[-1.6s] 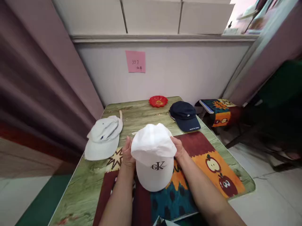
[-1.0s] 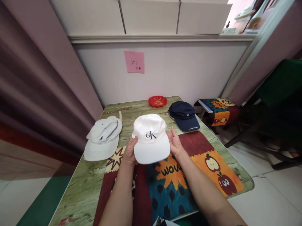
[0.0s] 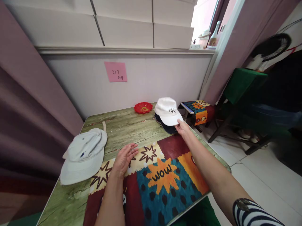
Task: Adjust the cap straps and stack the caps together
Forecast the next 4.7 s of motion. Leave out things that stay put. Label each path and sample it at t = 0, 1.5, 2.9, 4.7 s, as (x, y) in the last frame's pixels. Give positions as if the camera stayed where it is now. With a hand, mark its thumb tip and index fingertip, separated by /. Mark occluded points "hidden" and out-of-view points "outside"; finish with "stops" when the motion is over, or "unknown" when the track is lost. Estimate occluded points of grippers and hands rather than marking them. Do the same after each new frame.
white cap with polo pony logo: (84, 154) (84, 154) (101, 144) (131, 148)
left hand: (132, 145)/(134, 144) (122, 146)/(123, 148) (97, 148)/(95, 147) (115, 144)/(115, 141)
right hand: (177, 118)/(177, 117) (179, 126)/(186, 122) (141, 141)/(142, 139) unknown

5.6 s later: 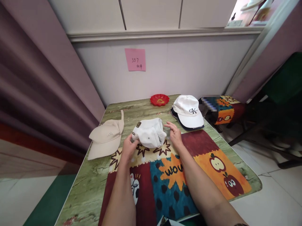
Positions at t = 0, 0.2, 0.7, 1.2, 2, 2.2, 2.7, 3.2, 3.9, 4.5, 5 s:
left hand: (142, 139)/(140, 134) (138, 135)/(136, 130) (145, 135)/(144, 132) (146, 138)/(144, 136) (147, 138)/(150, 135) (150, 138)/(151, 136) (153, 140)/(155, 137) (147, 135)/(146, 132) (149, 136)/(148, 133) (150, 137)/(149, 133) (150, 137)/(151, 132)
right hand: (169, 129)/(165, 127) (168, 126)/(165, 124) (157, 135)/(155, 132) (164, 131)/(161, 132) (161, 135)/(159, 131) (155, 137)/(155, 137) (154, 137)/(157, 139) (161, 129)/(156, 129) (156, 134)/(154, 140) (156, 136)/(156, 141) (157, 138)/(157, 142)

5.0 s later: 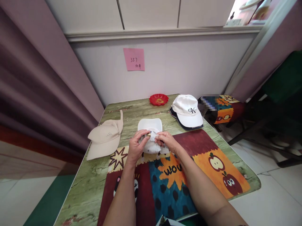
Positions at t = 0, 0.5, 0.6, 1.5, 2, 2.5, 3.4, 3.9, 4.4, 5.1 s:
left hand: (149, 137)/(150, 132) (148, 137)/(150, 132) (148, 137)/(149, 132) (150, 140)/(149, 135) (150, 141)/(149, 137) (151, 142)/(151, 137) (144, 142)/(142, 135) (147, 142)/(146, 137) (149, 142)/(148, 136) (145, 144)/(145, 143)

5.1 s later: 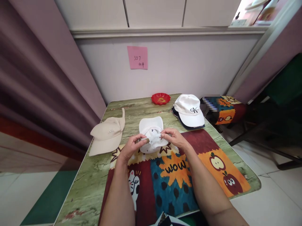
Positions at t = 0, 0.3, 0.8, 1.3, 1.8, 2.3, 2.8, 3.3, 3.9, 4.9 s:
white cap with polo pony logo: (152, 134) (151, 134) (151, 134) (151, 134) (151, 135) (152, 137) (155, 143) (154, 148) (161, 139) (188, 94)
left hand: (147, 141)/(147, 141) (140, 136)/(142, 136) (137, 135)/(139, 134) (138, 136)/(140, 136) (134, 135)/(138, 134) (142, 140)/(143, 135) (133, 132)/(135, 127) (132, 133)/(141, 127) (149, 135)/(153, 131) (141, 131)/(148, 133)
right hand: (161, 136)/(161, 139) (163, 131)/(160, 131) (164, 130)/(163, 133) (164, 130)/(163, 133) (163, 144)/(161, 132) (166, 133)/(161, 130) (172, 127)/(169, 126) (167, 128)/(156, 128) (177, 125)/(164, 123) (199, 105)/(200, 102)

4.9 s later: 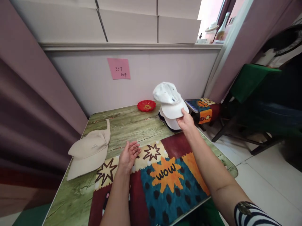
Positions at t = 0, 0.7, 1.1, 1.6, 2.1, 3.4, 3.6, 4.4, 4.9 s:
white cap with polo pony logo: (170, 100) (174, 101) (174, 114) stops
beige cap: (89, 152) (89, 152) (89, 152) (89, 152) (89, 152) (90, 151) (98, 144) (142, 144) (139, 150)
left hand: (129, 142)/(136, 143) (131, 143)/(134, 143) (131, 143)/(133, 143) (130, 144)/(133, 143) (127, 144)/(129, 145) (87, 160)/(83, 159) (101, 151)/(94, 148) (109, 143)/(129, 137) (115, 142)/(124, 136)
right hand: (181, 110)/(181, 107) (185, 104)/(184, 102) (186, 124)/(187, 121) (187, 123)/(189, 125) (192, 122)/(190, 124) unknown

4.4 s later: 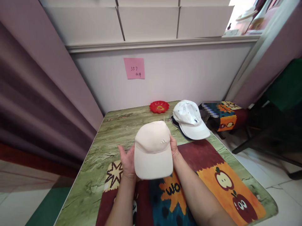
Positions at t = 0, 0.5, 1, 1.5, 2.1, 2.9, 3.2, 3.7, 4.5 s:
beige cap: (153, 149) (150, 156) (145, 153) (147, 139) (147, 141) (148, 142) (148, 143) (151, 140) (148, 140)
left hand: (120, 145)/(140, 140) (126, 145)/(135, 138) (124, 145)/(128, 137) (127, 143)/(129, 137) (135, 145)/(134, 142) (139, 142)/(141, 140) (133, 140)/(136, 138) (142, 140)/(139, 137) (142, 137)/(141, 131)
right hand: (165, 133)/(157, 134) (164, 134)/(155, 135) (161, 143)/(156, 138) (162, 129)/(161, 127) (166, 129)/(163, 134) (154, 138)/(157, 136) (159, 135)/(160, 137) (166, 122)/(165, 122) (155, 130)/(155, 132)

